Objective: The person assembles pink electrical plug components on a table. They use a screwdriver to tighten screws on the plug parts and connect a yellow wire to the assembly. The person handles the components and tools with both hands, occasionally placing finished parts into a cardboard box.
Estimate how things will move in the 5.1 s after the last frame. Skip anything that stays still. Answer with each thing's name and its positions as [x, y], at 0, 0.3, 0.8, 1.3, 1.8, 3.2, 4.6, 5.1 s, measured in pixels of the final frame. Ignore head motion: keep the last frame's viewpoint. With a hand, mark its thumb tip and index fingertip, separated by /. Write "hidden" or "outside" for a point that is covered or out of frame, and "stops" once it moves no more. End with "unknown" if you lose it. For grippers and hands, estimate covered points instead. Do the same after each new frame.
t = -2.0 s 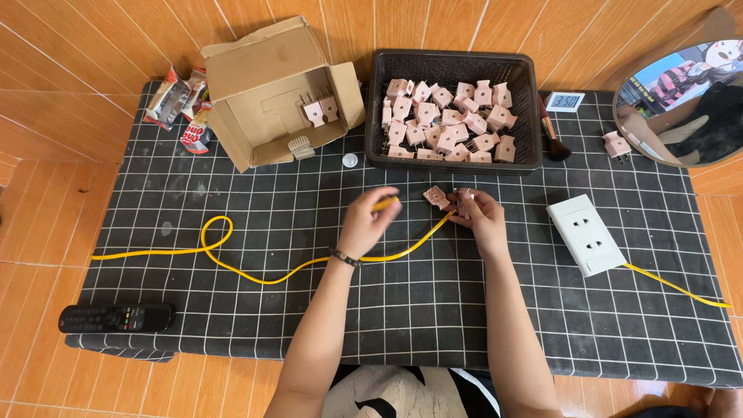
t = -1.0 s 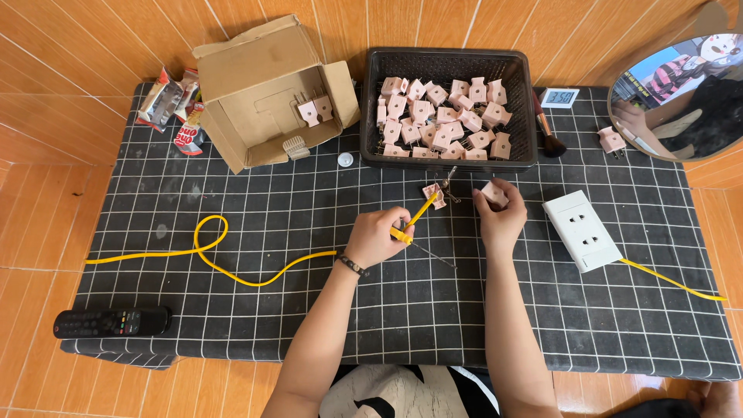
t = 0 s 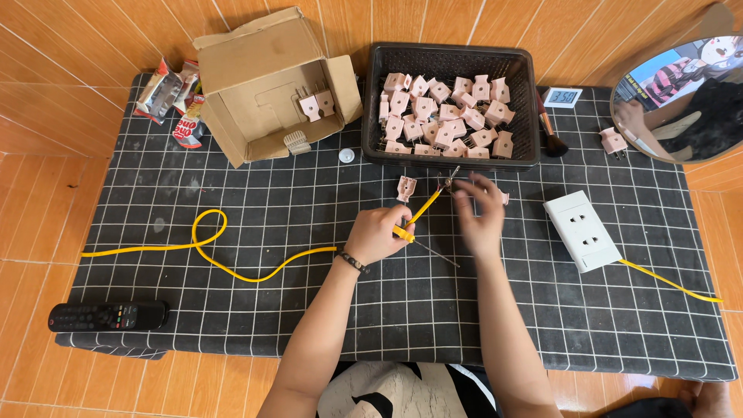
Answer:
yellow-handled screwdriver: [413, 239] [414, 244] [412, 218] [404, 203] [403, 204] [417, 228] [388, 204] [379, 206]
long yellow wire: [215, 261] [216, 261] [216, 260] [216, 260] [217, 260] [214, 262] [204, 268] [198, 268]
metal plug pin: [454, 174] [455, 187] [454, 190] stops
left hand: [411, 228]/[409, 221] [410, 240]/[412, 229] [413, 224]/[411, 202] [400, 208]/[403, 199] [396, 205]/[404, 199] [419, 235]/[417, 225] [391, 211]/[386, 204] [391, 198]/[375, 206]

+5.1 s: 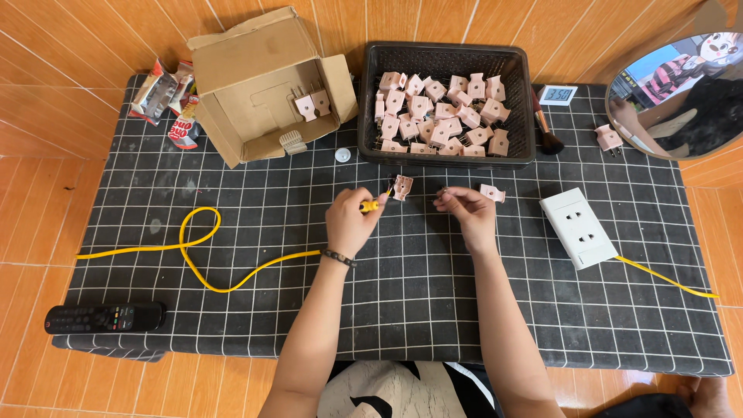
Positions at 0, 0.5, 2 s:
yellow-handled screwdriver: [375, 206] [402, 241] [407, 232]
metal plug pin: [439, 202] [422, 217] [420, 211]
left hand: [387, 197]/[371, 205] [405, 218]/[421, 211] [410, 218]/[415, 213]
right hand: [444, 193]/[444, 191] [422, 220]/[417, 212] [422, 216]/[423, 205]

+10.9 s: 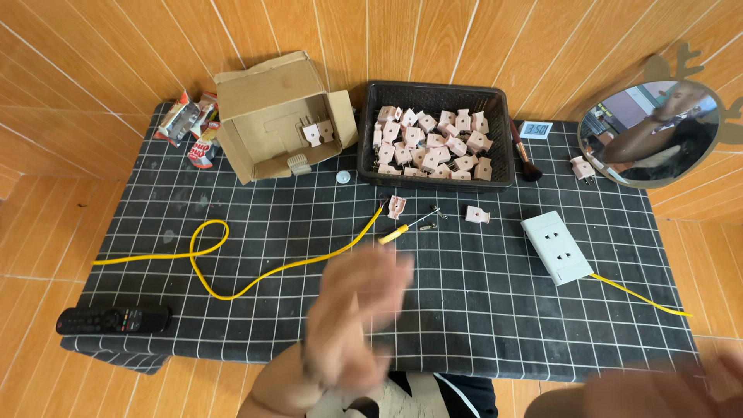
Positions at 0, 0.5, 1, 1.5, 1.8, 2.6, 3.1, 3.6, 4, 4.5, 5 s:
yellow-handled screwdriver: [406, 228] [406, 224] [405, 216] [404, 233] [402, 233] [392, 235] [391, 242] stops
pink plug shell half: [477, 215] [473, 211] [467, 217] [443, 228] [441, 229] [431, 226] [427, 230] stops
left hand: [394, 324]/[396, 284] [397, 233]/[399, 219] [392, 222]/[401, 211] [412, 233]/[403, 234] [411, 230]/[416, 221] [406, 227]/[412, 220] [408, 227]/[415, 224] stops
right hand: [659, 367]/[634, 347] [466, 225]/[472, 202] [474, 207]/[458, 200] [431, 227]/[431, 219] [421, 232]/[421, 226] [422, 231]/[418, 227] [419, 234]/[415, 233] [414, 237]/[413, 243] [416, 233]/[414, 244] [416, 234]/[410, 235] [416, 234]/[409, 232]

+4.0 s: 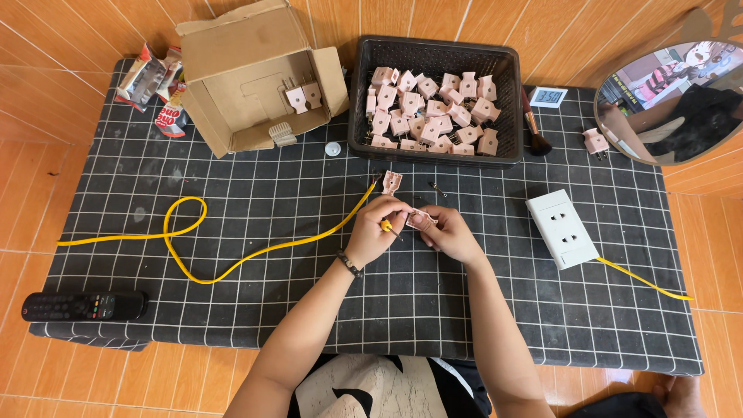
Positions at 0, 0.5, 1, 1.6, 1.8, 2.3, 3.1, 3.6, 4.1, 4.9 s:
yellow-handled screwdriver: [389, 228] [388, 227] [387, 226] [387, 226] [387, 226] [398, 199] [407, 207] [406, 209] [403, 208] [399, 206]
pink plug shell half: [420, 218] [421, 219] [420, 218] [418, 221] [418, 223] [445, 198] [454, 191] [452, 190] [451, 191] [447, 195]
metal plug pin: hidden hidden hidden [412, 212] [411, 213] [435, 187] [455, 177] [452, 178] [448, 180] [441, 184]
left hand: [405, 210]/[412, 210] [406, 211]/[412, 211] [404, 211]/[411, 209] [408, 210]/[410, 205] [410, 211]/[410, 204] [401, 201]/[393, 187] [405, 210]/[403, 203] [401, 209]/[401, 206] [399, 209]/[401, 203] [397, 207]/[399, 198]
right hand: [413, 216]/[411, 227] [412, 217]/[407, 218] [412, 217]/[406, 214] [414, 218]/[407, 222] [414, 220]/[408, 225] [443, 190]/[433, 195] [452, 189]/[453, 179] [451, 191]/[454, 180] [447, 195]/[452, 184] [442, 199]/[448, 190]

